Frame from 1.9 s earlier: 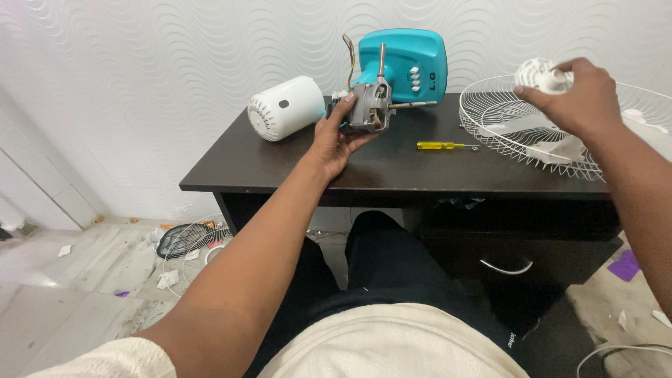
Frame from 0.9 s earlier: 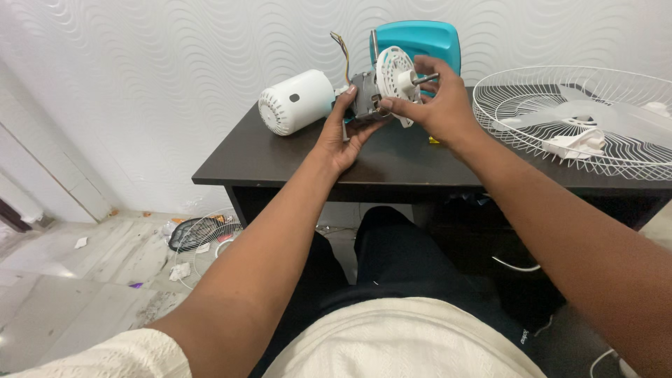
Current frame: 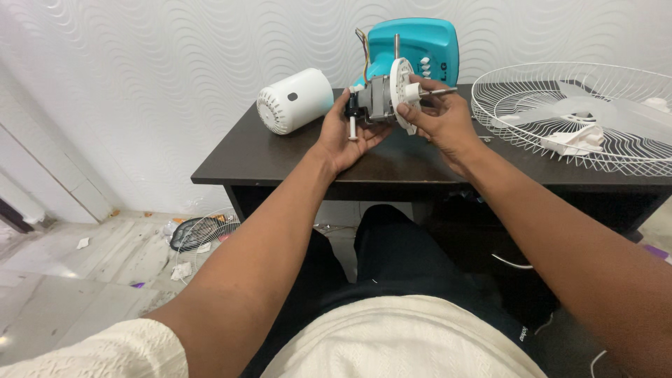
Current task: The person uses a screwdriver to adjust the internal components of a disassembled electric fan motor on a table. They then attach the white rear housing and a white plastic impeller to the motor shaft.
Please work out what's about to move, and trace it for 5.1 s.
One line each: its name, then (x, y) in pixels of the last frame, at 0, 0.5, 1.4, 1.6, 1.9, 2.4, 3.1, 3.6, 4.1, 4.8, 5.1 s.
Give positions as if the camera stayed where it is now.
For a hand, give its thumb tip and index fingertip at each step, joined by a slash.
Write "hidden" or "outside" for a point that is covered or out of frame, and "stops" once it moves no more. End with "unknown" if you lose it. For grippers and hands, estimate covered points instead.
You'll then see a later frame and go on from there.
grey metal fan motor: (378, 100) (372, 101) (376, 103) (378, 106) (382, 111) (415, 101) (389, 96) (369, 94) (367, 89) (384, 115) (383, 120)
white perforated round motor cover: (403, 93) (396, 88) (400, 95) (403, 98) (410, 103) (443, 110) (418, 101) (398, 77) (388, 65) (387, 85) (382, 103)
left hand: (345, 91)/(380, 98) (337, 93)/(377, 102) (341, 92)/(379, 102) (345, 92)/(381, 105) (349, 87)/(393, 108) (400, 127)/(382, 87) (386, 113)/(377, 99) (347, 88)/(365, 98) (342, 85)/(370, 97) (385, 101)/(345, 50) (392, 138)/(371, 67)
right hand: (400, 111)/(409, 78) (409, 122)/(411, 88) (395, 111)/(415, 89) (391, 113)/(417, 85) (389, 116)/(420, 80) (448, 86)/(421, 100) (417, 79)/(398, 104) (398, 99)/(407, 54) (366, 114)/(385, 50) (393, 123)/(381, 68) (390, 142)/(378, 59)

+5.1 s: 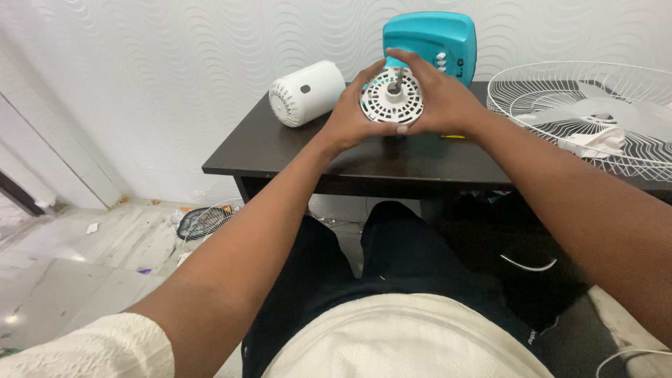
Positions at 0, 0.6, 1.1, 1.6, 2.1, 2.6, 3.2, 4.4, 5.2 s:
grey metal fan motor: (393, 116) (390, 115) (383, 109) (381, 110) stops
left hand: (402, 134)/(383, 60) (398, 131)/(376, 64) (393, 125)/(355, 54) (393, 125)/(359, 53) (398, 127)/(367, 56) (396, 126)/(373, 63) stops
right hand: (399, 138)/(391, 52) (402, 137)/(393, 68) (392, 129)/(397, 68) (387, 129)/(394, 68) (399, 129)/(395, 72) (398, 128)/(394, 71) (445, 79)/(448, 41) (512, 105)/(510, 97) (491, 117)/(488, 111)

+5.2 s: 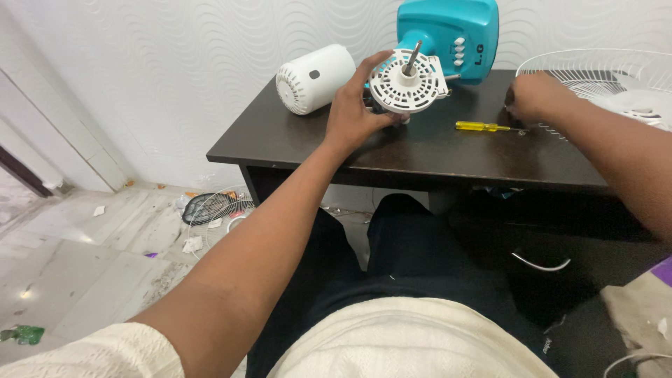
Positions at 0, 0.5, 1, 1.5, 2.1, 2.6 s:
small metal screw: (495, 108) (489, 108) (481, 88) (469, 60) (412, 89) (411, 89)
left hand: (410, 120)/(392, 52) (409, 120)/(390, 52) (408, 120)/(390, 52) (410, 119)/(386, 49) (410, 119)/(379, 45) (410, 118)/(385, 51)
right hand: (513, 111)/(510, 104) (491, 112)/(496, 103) (491, 108)/(488, 108) (477, 68)/(473, 63) (416, 93)/(414, 80) (416, 94)/(415, 81)

